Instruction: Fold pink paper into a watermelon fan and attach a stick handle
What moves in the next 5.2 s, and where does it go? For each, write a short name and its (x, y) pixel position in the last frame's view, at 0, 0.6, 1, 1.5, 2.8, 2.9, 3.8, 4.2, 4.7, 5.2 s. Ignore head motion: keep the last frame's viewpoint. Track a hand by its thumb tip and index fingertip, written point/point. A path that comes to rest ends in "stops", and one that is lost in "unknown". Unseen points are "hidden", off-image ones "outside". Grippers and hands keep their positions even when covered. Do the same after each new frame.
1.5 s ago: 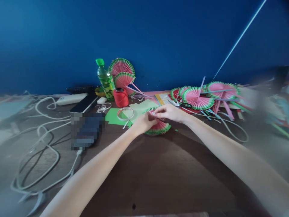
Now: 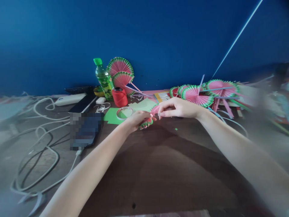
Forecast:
pink and green pleated paper fan: (151, 118) (152, 119) (152, 119) (154, 119) (155, 113) (155, 114) (156, 115) stops
left hand: (153, 117)/(156, 119) (158, 117)/(159, 122) (158, 117)/(158, 124) (157, 118)/(157, 124) (156, 114)/(157, 118) (157, 115)/(157, 118) (157, 117)/(160, 119) (156, 112)/(163, 116) (159, 110)/(163, 116) (161, 113)/(164, 116)
right hand: (160, 116)/(160, 118) (160, 116)/(156, 118) (160, 116)/(157, 119) (159, 114)/(159, 118) (161, 98)/(164, 96) (160, 98)/(163, 95) (161, 101)/(162, 97) (161, 99)/(163, 96) stops

